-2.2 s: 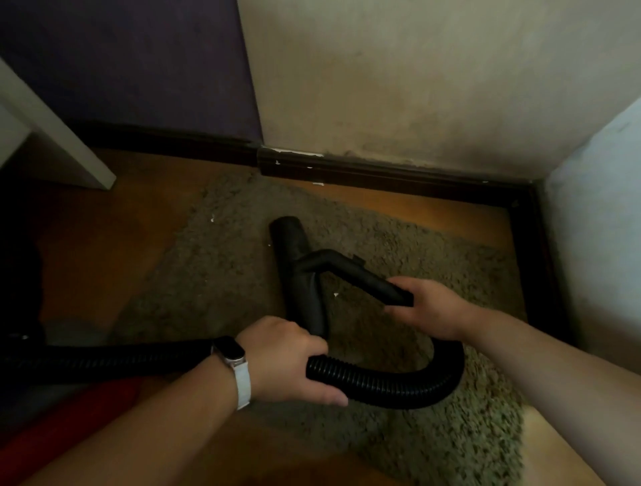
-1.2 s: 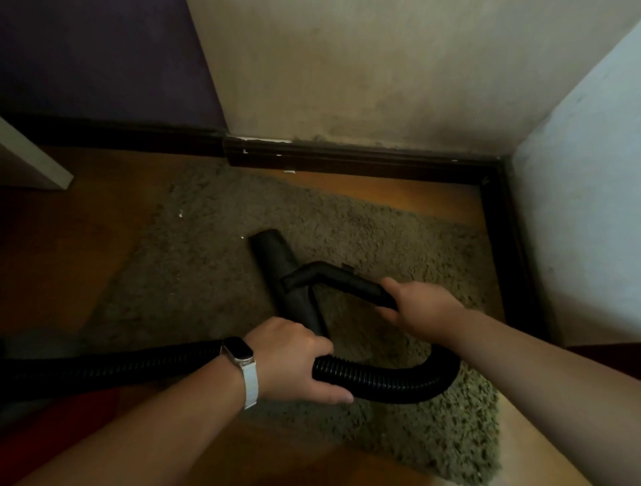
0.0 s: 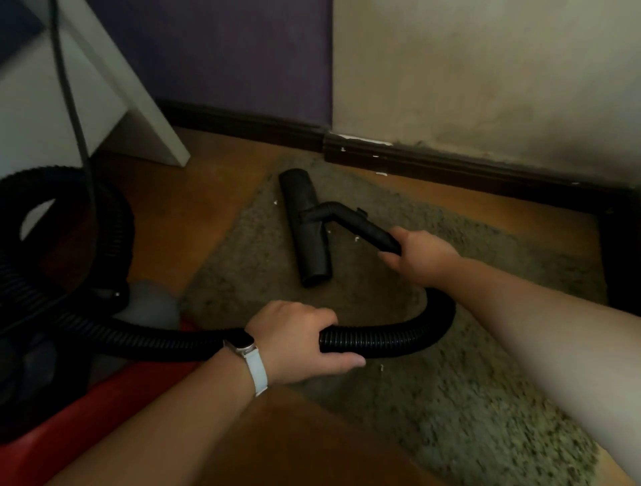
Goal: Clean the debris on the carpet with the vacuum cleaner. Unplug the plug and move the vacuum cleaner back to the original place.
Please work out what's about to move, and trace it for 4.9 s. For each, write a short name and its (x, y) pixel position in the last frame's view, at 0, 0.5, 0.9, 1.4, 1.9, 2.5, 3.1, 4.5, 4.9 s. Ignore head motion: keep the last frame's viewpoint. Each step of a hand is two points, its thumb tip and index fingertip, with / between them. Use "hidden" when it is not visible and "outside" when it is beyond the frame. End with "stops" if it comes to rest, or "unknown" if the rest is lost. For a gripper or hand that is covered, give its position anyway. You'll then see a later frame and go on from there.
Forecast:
black ribbed vacuum hose: (325, 340) (313, 325) (380, 338) (376, 347) (379, 355) (379, 361) (345, 379) (155, 423) (116, 454)
black vacuum floor nozzle with handle: (311, 220) (312, 218) (387, 218) (373, 228) (364, 264) (376, 251) (328, 263) (107, 281) outside
left hand: (360, 358)/(327, 336) (344, 336)/(312, 321) (424, 357)/(389, 335) (420, 369)/(388, 343) (422, 382)/(385, 351) (419, 386)/(386, 354) (377, 402)/(347, 372) outside outside
right hand: (380, 252)/(385, 246) (380, 249)/(386, 244) (457, 263)/(461, 257) (442, 272)/(446, 265) (447, 295)/(446, 286) (454, 294)/(456, 287) (407, 299)/(413, 291) (277, 283)/(261, 259) (152, 301)/(147, 265)

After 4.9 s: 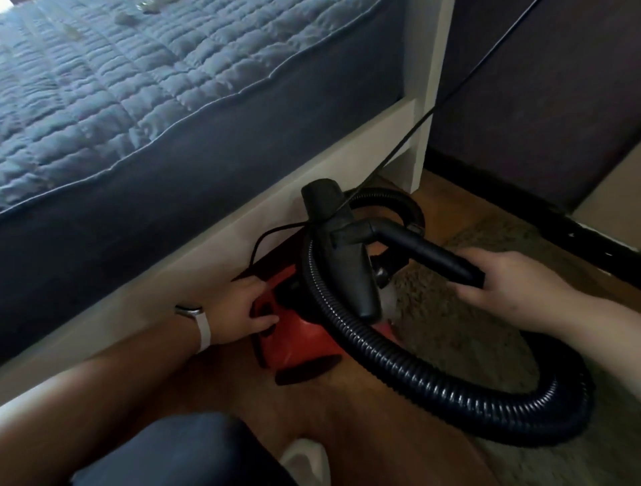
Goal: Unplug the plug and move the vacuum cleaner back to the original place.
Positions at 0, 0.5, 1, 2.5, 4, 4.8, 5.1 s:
black ribbed vacuum hose: (386, 359) (359, 344) (358, 346) (459, 357) (573, 180) outside outside
black vacuum floor nozzle with handle: (346, 243) (313, 226) (313, 229) (546, 233) outside outside outside
left hand: (280, 319)/(275, 302) (268, 319)/(272, 288) (275, 326)/(280, 273) (514, 399)/(474, 360) outside outside outside
right hand: (449, 287)/(446, 264) (404, 268)/(408, 255) (404, 267)/(407, 256) (618, 319)/(627, 315) outside outside outside

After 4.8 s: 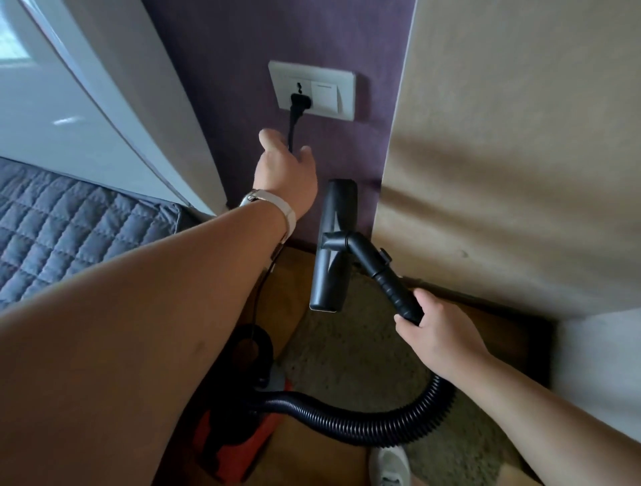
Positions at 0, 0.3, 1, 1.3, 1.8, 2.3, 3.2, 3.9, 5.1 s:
black ribbed vacuum hose: (320, 416) (318, 418) (267, 462) (261, 473) (279, 465) (279, 468) (237, 454) (237, 391) (233, 390)
black vacuum floor nozzle with handle: (337, 243) (330, 246) (303, 300) (300, 317) (320, 326) (334, 324) (322, 332) stops
black power plug with cord: (299, 103) (329, 150) (229, 352) (232, 383) (275, 373) (291, 375) (221, 414) (196, 441) hidden
left hand: (303, 145)/(288, 144) (297, 175)/(293, 194) (206, 379)/(206, 384) (213, 407)/(215, 409) (262, 399)/(262, 393) (277, 394)/(280, 395) (207, 429)/(213, 427) (184, 461)/(188, 465) (236, 414)/(228, 415)
right hand: (393, 314)/(410, 310) (389, 315)/(402, 313) (345, 357)/(357, 357) (331, 364)/(344, 363) (347, 365)/(352, 361) (347, 374)/(357, 373) (241, 476)/(246, 449) (254, 416)/(261, 401) (247, 419)/(252, 401)

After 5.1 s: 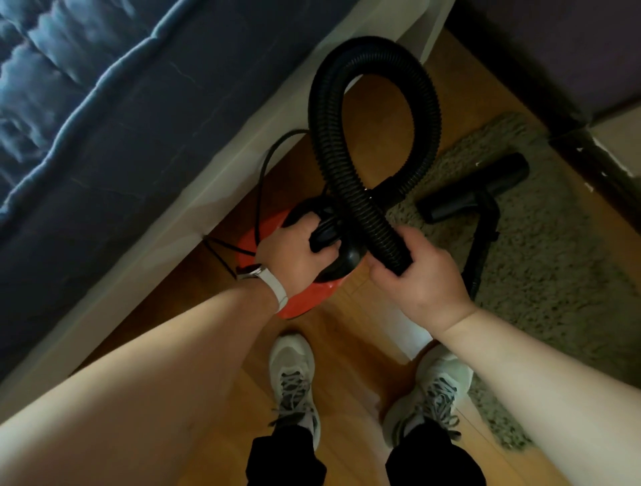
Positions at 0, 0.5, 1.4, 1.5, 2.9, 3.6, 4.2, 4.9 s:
red canister vacuum cleaner: (311, 256) (355, 306) hidden hidden hidden hidden hidden hidden
black ribbed vacuum hose: (356, 205) (444, 170) hidden hidden hidden hidden hidden hidden
black vacuum floor nozzle with handle: (476, 190) (528, 224) hidden hidden hidden hidden hidden hidden
left hand: (336, 241)/(326, 237) (408, 274)/(354, 270) unknown
right hand: (368, 259)/(379, 236) (519, 320)/(525, 263) unknown

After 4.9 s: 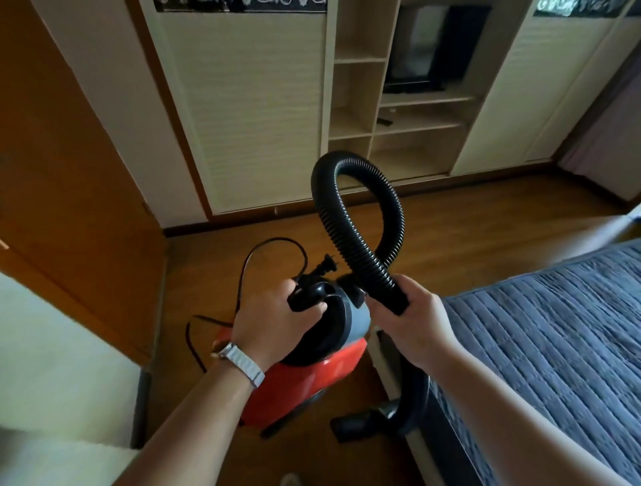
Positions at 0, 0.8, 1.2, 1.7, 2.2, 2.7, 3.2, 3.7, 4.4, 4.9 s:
red canister vacuum cleaner: (306, 353) (314, 208) (339, 166) (356, 137) (371, 108) (401, 95) (435, 88) (470, 83) (538, 85) (582, 81)
black ribbed vacuum hose: (349, 243) (333, 135) (358, 106) (383, 93) (407, 70) (436, 69) (468, 66) (510, 63) (580, 69) (624, 66)
black vacuum floor nozzle with handle: (369, 424) (353, 224) (378, 174) (379, 148) (386, 114) (419, 110) (450, 96) (477, 89) (548, 88) (600, 87)
black power plug with cord: (325, 266) (322, 157) (348, 119) (372, 104) (395, 81) (424, 75) (457, 69) (497, 70) (564, 77) (609, 71)
left hand: (321, 299)/(295, 310) (322, 178)/(308, 182) (346, 139)/(329, 140) (368, 117)/(358, 121) (386, 93)/(380, 94) (416, 85)/(409, 85) (450, 78)/(442, 79) (486, 78)/(480, 78) (553, 81)/(546, 82) (597, 75)/(589, 77)
right hand: (370, 303)/(374, 292) (346, 173)/(348, 169) (370, 142)/(373, 131) (387, 119)/(389, 111) (405, 96)/(407, 91) (432, 91)/(435, 87) (462, 86)/(466, 80) (498, 79)/(501, 75) (565, 83)/(570, 78) (609, 80)/(615, 77)

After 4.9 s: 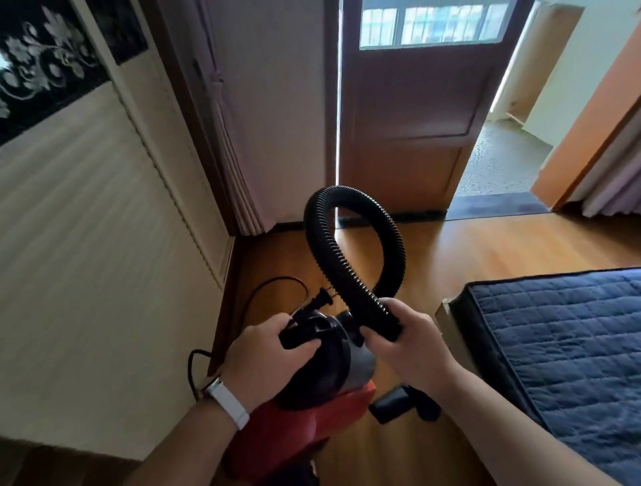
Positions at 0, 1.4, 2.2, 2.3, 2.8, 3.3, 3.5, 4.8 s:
red canister vacuum cleaner: (309, 393) (378, 156) (456, 126) (466, 122) (537, 124) (606, 109) (626, 110) outside
black ribbed vacuum hose: (335, 269) (418, 112) (512, 93) (521, 91) (582, 103) outside outside outside
black vacuum floor nozzle with handle: (399, 403) (408, 168) (474, 129) (486, 124) (552, 131) (636, 111) outside outside
black power plug with cord: (320, 300) (402, 129) (489, 112) (501, 109) (563, 112) outside outside outside
left hand: (317, 339)/(295, 345) (395, 143)/(384, 142) (478, 118)/(470, 120) (489, 115)/(485, 116) (551, 118)/(540, 118) (627, 105)/(618, 102) outside/(640, 104) outside
right hand: (363, 334)/(363, 319) (415, 139)/(419, 138) (497, 113)/(500, 110) (505, 111)/(509, 106) (566, 118)/(571, 117) outside outside outside

